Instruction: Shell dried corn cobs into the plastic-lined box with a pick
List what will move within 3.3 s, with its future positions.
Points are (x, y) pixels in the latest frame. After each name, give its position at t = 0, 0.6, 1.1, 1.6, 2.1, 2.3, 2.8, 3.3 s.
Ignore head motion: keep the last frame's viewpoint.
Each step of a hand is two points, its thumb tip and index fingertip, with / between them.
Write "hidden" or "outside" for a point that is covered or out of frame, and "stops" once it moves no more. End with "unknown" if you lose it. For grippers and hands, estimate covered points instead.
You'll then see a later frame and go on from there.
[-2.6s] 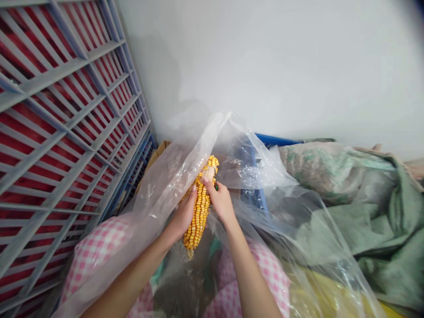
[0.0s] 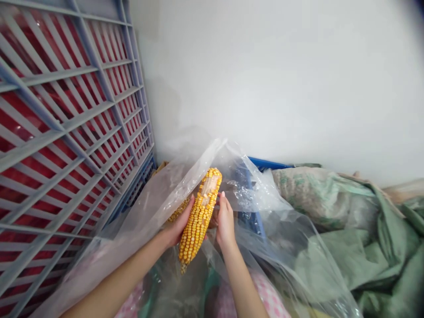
dried yellow corn cob: (201, 217) (200, 225) (198, 232) (199, 231) (205, 232) (223, 222) (226, 221) (230, 218)
left hand: (196, 197)/(212, 216) (206, 206)/(209, 213) (206, 208)/(212, 211) (200, 202)/(214, 213) (180, 191)/(185, 195) (192, 229)/(199, 213) (205, 242)/(213, 230) (196, 197)/(194, 203)

